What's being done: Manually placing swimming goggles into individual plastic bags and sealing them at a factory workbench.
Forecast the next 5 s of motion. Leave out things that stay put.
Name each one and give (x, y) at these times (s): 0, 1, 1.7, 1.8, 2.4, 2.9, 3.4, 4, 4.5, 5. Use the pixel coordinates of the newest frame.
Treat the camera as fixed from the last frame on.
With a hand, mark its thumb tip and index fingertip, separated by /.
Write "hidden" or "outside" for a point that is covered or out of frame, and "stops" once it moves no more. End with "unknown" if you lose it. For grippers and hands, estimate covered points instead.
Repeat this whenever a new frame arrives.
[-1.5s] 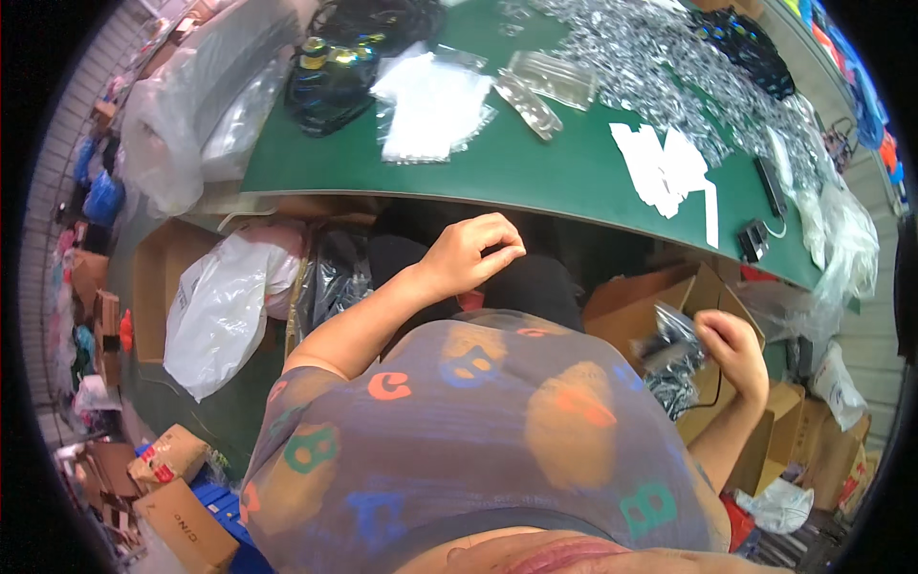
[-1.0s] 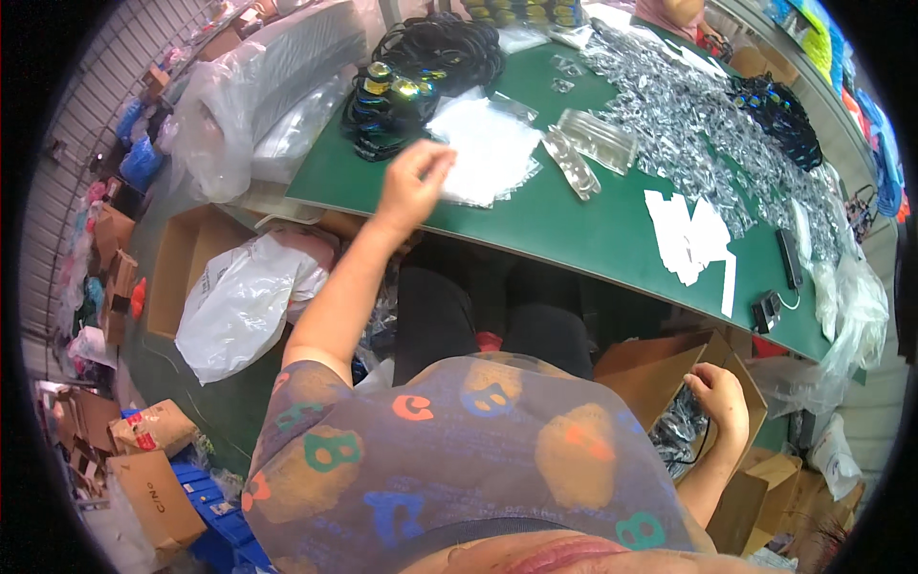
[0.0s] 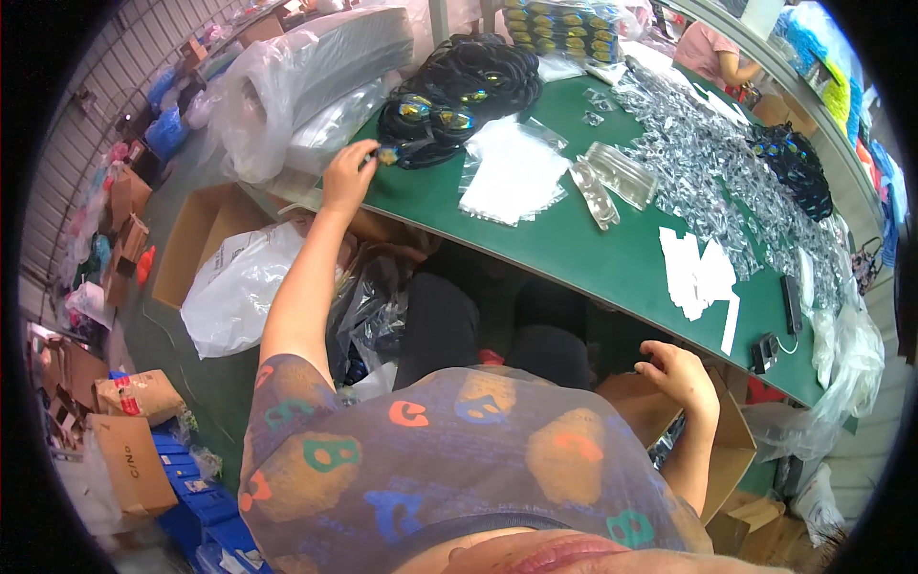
black swimming goggles with mirrored lenses: (384, 154) (528, 322) (502, 297) (505, 298) (498, 300) (504, 295) (502, 266) (494, 288) (510, 314) (526, 320)
clear molded plastic goggle insert: (594, 194) (594, 194) (593, 193) (591, 195) (599, 204) (593, 227) (501, 260) (488, 286) (510, 312) (527, 318)
left hand: (373, 160)/(374, 146) (531, 322)/(540, 332) (508, 291)/(520, 298) (511, 293)/(524, 300) (502, 292)/(515, 299) (508, 290)/(523, 296) (498, 269)/(519, 267) (492, 293)/(489, 294) (516, 316)/(523, 312) (535, 319)/(543, 320)
right hand: (642, 368)/(648, 349) (565, 338)/(568, 309) (610, 213)/(622, 218) (612, 213)/(623, 218) (626, 220)/(637, 228) (617, 245)/(618, 236) (520, 311)/(517, 282) (560, 318)/(553, 305) (657, 203)/(665, 203) (615, 294)/(616, 285)

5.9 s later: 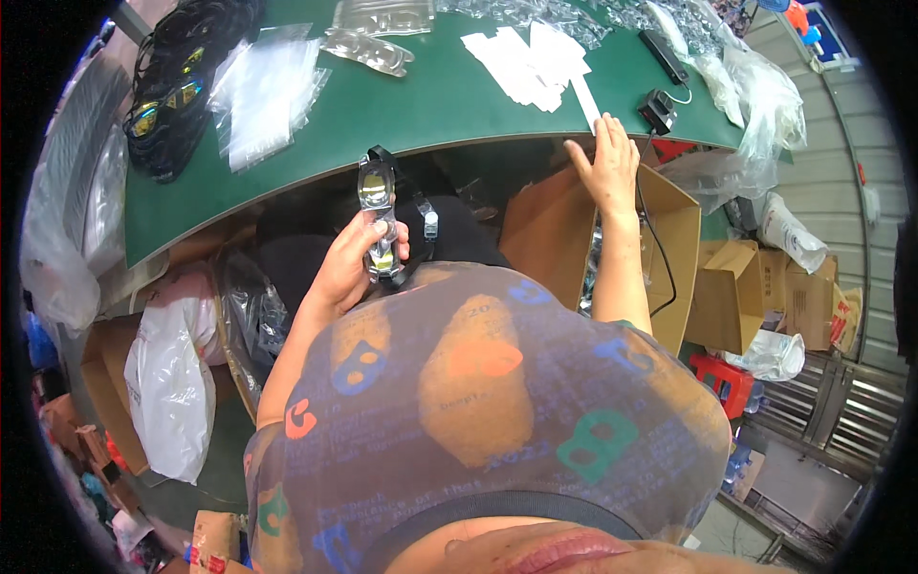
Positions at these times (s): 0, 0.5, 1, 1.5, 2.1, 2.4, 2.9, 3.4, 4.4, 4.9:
black swimming goggles with mirrored lenses: (379, 218) (386, 216) (369, 212) (367, 212) (323, 210) (291, 221) (342, 220) (348, 229) (331, 244) (316, 256)
white paper strip: (587, 105) (400, 158) (361, 209) (361, 206) (308, 211) (287, 217) (326, 226) (332, 239) (337, 248) (314, 257)
left hand: (383, 223)/(394, 200) (375, 213)/(401, 204) (358, 219)/(383, 201) (384, 229)/(381, 207) (327, 243)/(347, 183) (309, 242)/(312, 191) (360, 251)/(352, 211) (353, 266)/(356, 221) (306, 229)/(340, 224) (313, 259)/(334, 242)
right hand: (577, 142)/(600, 120) (430, 207)/(442, 198) (389, 239)/(374, 223) (382, 233)/(370, 217) (395, 191)/(352, 219) (433, 160)/(386, 158) (318, 147)/(311, 117) (342, 153)/(334, 110) (356, 190)/(317, 196) (345, 195)/(308, 202)

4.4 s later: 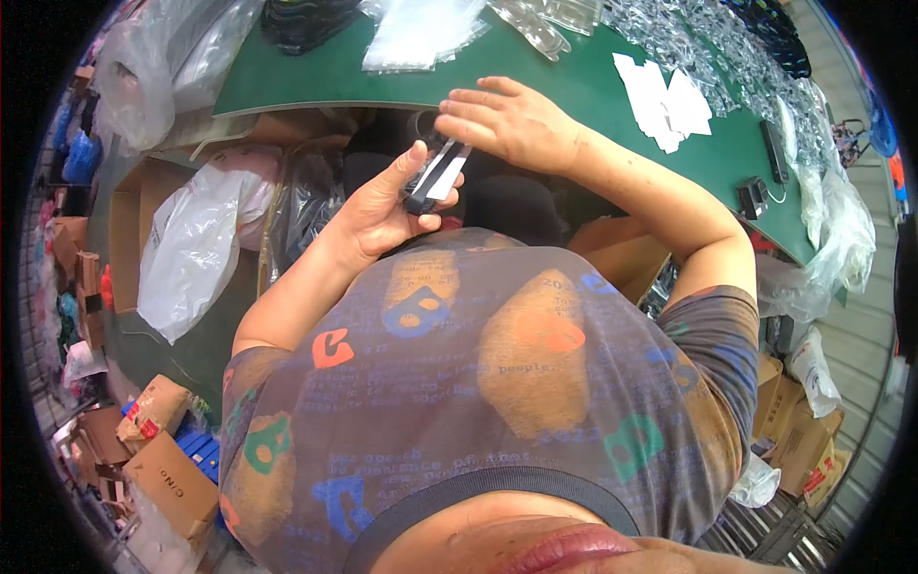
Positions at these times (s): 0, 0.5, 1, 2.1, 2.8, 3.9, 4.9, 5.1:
black swimming goggles with mirrored lenses: (435, 172) (416, 175) (390, 157) (429, 168) (460, 186) (469, 196) (510, 181) (494, 172)
white paper strip: (445, 175) (420, 172) (382, 154) (447, 172) (473, 186) (483, 195) (527, 183) (509, 175)
small clear plastic bag: hidden hidden hidden hidden (417, 18) (418, 20) (462, 211) (465, 216)
left hand: (422, 145)/(451, 159) (414, 175)/(439, 171) (373, 115)/(422, 135) (443, 179)/(443, 152) (412, 23)/(411, 15) (419, 14)/(415, 10) (459, 203)/(457, 200) (464, 211)/(461, 207)
right hand: (478, 137)/(442, 125) (466, 136)/(431, 125) (451, 124)/(414, 115) (438, 204)/(434, 191) (466, 214)/(463, 204) (474, 220)/(470, 214) (494, 225)/(494, 190) (477, 212)/(479, 191)

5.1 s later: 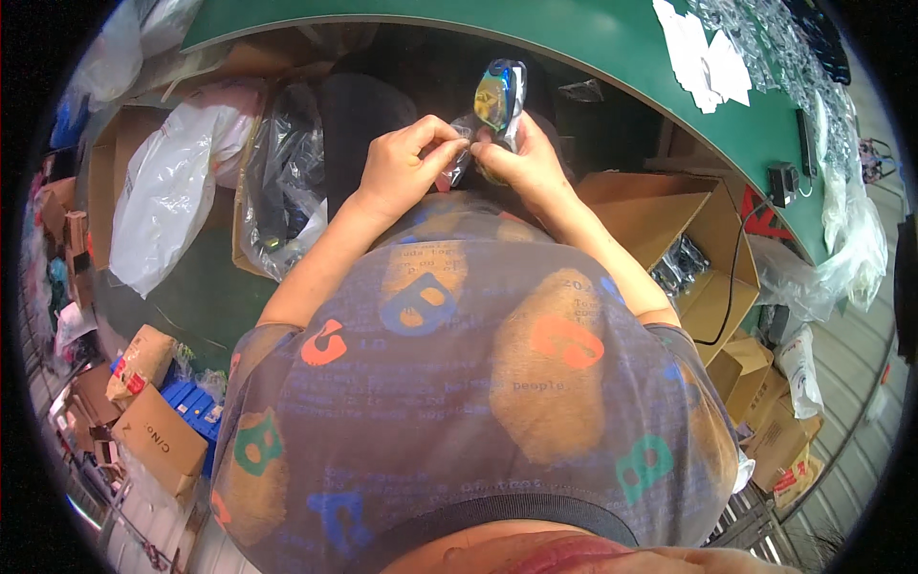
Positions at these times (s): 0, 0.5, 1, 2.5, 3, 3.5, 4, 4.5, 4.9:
black swimming goggles with mirrored lenses: (498, 100) (496, 114) (492, 126) (479, 148) (474, 158) (480, 145) (482, 129) (481, 133) (472, 119)
white paper strip: (516, 106) (516, 120) (511, 128) hidden hidden hidden hidden hidden hidden
small clear plastic bag: (459, 149) (468, 157) (458, 163) (454, 86) (468, 109) (473, 122) (485, 101) (469, 119) (461, 115)
left hand: (458, 144)/(454, 140) (470, 162)/(469, 161) (457, 144)/(442, 135) (456, 148)/(452, 141) (461, 144)/(469, 137) (459, 110)/(471, 123) (463, 142)/(456, 111) (464, 144)/(465, 136) (478, 159)/(479, 152)
right hand: (474, 146)/(478, 121) (479, 157)/(485, 124) (480, 166)/(487, 130) (483, 139)/(461, 147) (471, 164)/(458, 167) (491, 186)/(492, 131) (487, 172)/(485, 139) (496, 150)/(487, 131) (493, 132)/(495, 133)

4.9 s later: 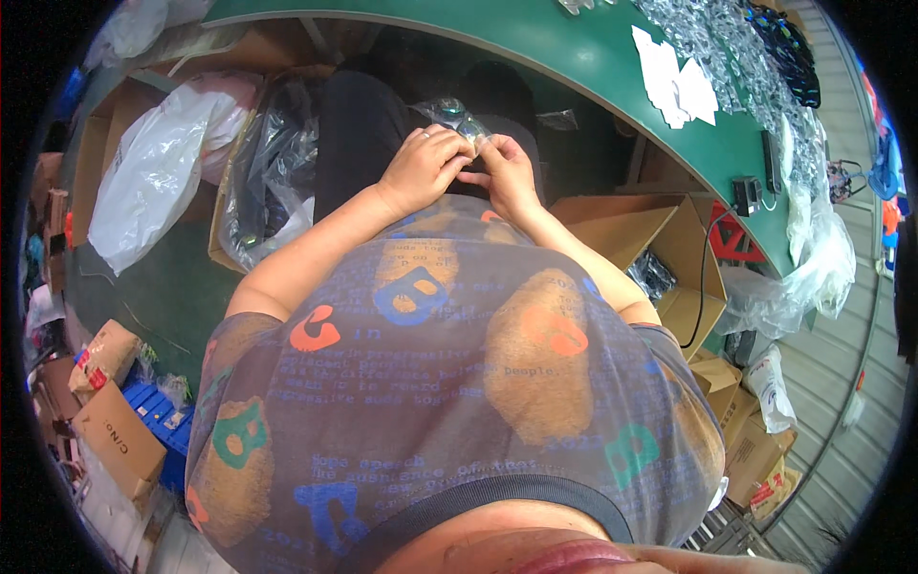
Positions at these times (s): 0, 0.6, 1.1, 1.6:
black swimming goggles with mirrored lenses: (462, 126) (483, 125) (479, 186) hidden
small clear plastic bag: (452, 122) (483, 121) (480, 186) (497, 167)
left hand: (464, 162)/(466, 156) (461, 158)/(456, 149) (460, 190)/(451, 178) (498, 200)/(499, 191)
right hand: (479, 141)/(480, 143) (494, 167)/(500, 166) (493, 151)/(459, 171) (495, 159)/(462, 162)

